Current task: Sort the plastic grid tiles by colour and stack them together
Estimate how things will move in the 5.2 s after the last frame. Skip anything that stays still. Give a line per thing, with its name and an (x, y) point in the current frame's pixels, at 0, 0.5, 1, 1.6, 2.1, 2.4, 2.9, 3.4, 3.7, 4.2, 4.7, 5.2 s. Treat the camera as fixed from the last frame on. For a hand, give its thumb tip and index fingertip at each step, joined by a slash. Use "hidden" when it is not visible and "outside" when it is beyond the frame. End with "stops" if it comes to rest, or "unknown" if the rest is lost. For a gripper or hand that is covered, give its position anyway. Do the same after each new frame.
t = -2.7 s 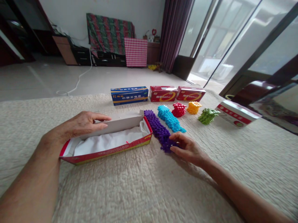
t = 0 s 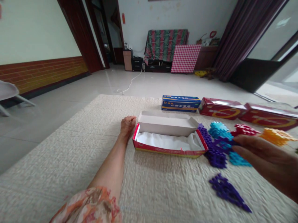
open red cardboard box with white lining: (169, 138) (169, 138) (169, 138) (168, 140) (169, 142) stops
purple window grid tile: (224, 144) (145, 136) (147, 138) stops
left hand: (134, 119)/(137, 121) (134, 119)/(137, 120) (133, 112)/(135, 112) (145, 123)/(151, 122) (146, 126)/(150, 127) (146, 124)/(150, 122) stops
right hand: (231, 148)/(228, 141) (151, 134)/(145, 135) (160, 130)/(155, 128) (197, 135)/(192, 128) (199, 136)/(192, 128) (210, 137)/(208, 128) (196, 162)/(193, 151) (196, 160)/(194, 152) (196, 160)/(193, 151) (194, 159)/(191, 151) (195, 160)/(189, 151) (199, 166)/(192, 155)

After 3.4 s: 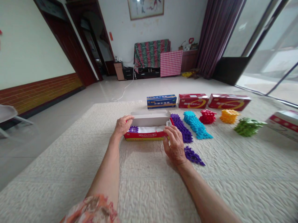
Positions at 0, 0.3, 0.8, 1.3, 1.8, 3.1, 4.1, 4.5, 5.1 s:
left hand: (131, 121)/(135, 118) (131, 120)/(135, 118) (131, 121)/(135, 118) (131, 120)/(135, 118) (130, 120)/(136, 118) (131, 124)/(133, 122) (138, 119)/(137, 119) (140, 121)/(139, 122) (139, 121)/(140, 122)
right hand: (166, 137)/(163, 131) (166, 137)/(162, 131) (165, 137)/(162, 131) (166, 138)/(161, 131) (168, 141)/(162, 133) (169, 137)/(164, 132) (171, 140)/(165, 135) (194, 128)/(189, 126) (183, 138)/(187, 128)

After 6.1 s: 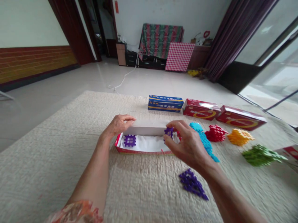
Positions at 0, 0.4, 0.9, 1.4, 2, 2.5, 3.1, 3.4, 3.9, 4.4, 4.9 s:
purple window grid tile: (169, 132) (147, 138) (144, 142) stops
solid purple tile: hidden hidden hidden (188, 153) (188, 152) (191, 153) (164, 137) (162, 138) (160, 142) stops
right hand: (168, 135)/(167, 130) (144, 139)/(145, 136) (148, 138)/(144, 143) (187, 135)/(184, 137) (184, 154)/(192, 148) (190, 153)/(195, 148) (161, 137)/(165, 134) (160, 138)/(163, 135) (170, 135)/(172, 136) (186, 148)/(193, 144) (184, 149)/(190, 147)

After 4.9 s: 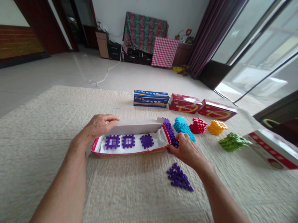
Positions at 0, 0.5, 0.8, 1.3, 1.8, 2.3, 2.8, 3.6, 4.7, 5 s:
open red cardboard box with white lining: (132, 138) (132, 139) (135, 138) (137, 139) (138, 139) (138, 139) (137, 138) (132, 139) stops
purple hollow frame tile: (176, 144) (169, 130) (126, 137) (110, 141) (112, 143) stops
purple hollow frame tile: hidden hidden hidden hidden hidden hidden hidden (176, 145) (175, 138) (186, 140)
left hand: (118, 122)/(120, 123) (116, 122)/(119, 122) (112, 120)/(117, 119) (112, 121)/(117, 120) (112, 121)/(117, 119) (113, 121)/(118, 120) (113, 122)/(118, 120) (112, 117)/(115, 117) (117, 125)/(123, 126) (117, 125)/(123, 124)
right hand: (170, 144)/(176, 141) (164, 131)/(171, 128) (121, 140)/(127, 133) (108, 138)/(115, 132) (116, 146)/(109, 145) (114, 147)/(111, 147) (117, 140)/(115, 139) (168, 145)/(175, 138) (175, 133)/(176, 132) (184, 134)/(185, 135)

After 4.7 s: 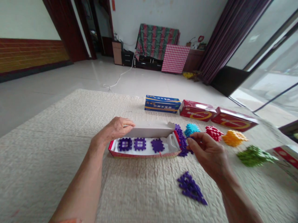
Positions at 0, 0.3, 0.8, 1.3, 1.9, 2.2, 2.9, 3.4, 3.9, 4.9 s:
purple hollow frame tile: (188, 145) (199, 148) (190, 163) (188, 163) (168, 143) (143, 144) (138, 145) stops
purple hollow frame tile: hidden hidden hidden hidden hidden hidden hidden (183, 150) (183, 152) (184, 162)
left hand: (131, 128)/(136, 129) (131, 127)/(135, 127) (131, 128)/(133, 128) (129, 129)/(135, 130) (126, 126)/(132, 128) (125, 123)/(132, 123) (127, 125)/(132, 125) stops
right hand: (188, 140)/(189, 139) (198, 142)/(199, 143) (193, 165)/(189, 156) (190, 169)/(184, 158) (169, 151)/(166, 136) (143, 148)/(139, 140) (158, 135)/(157, 136) (186, 155)/(182, 144) (186, 158)/(182, 146) (186, 168)/(184, 159)

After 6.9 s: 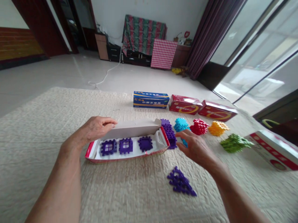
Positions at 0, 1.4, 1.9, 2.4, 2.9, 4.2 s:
open red cardboard box with white lining: (129, 142) (128, 142) (130, 142) (132, 142) (137, 142) (127, 141)
purple hollow frame tile: (172, 143) (172, 156) (175, 154) (140, 135) (113, 145) (108, 147)
left hand: (114, 125)/(117, 125) (114, 125)/(116, 125) (113, 125)/(117, 125) (109, 124)/(115, 123) (106, 121)/(114, 119) (113, 123)/(114, 123)
right hand: (179, 141)/(175, 136) (176, 158)/(175, 152) (177, 158)/(176, 153) (142, 146)/(141, 137) (112, 151)/(111, 147) (166, 137)/(172, 132)

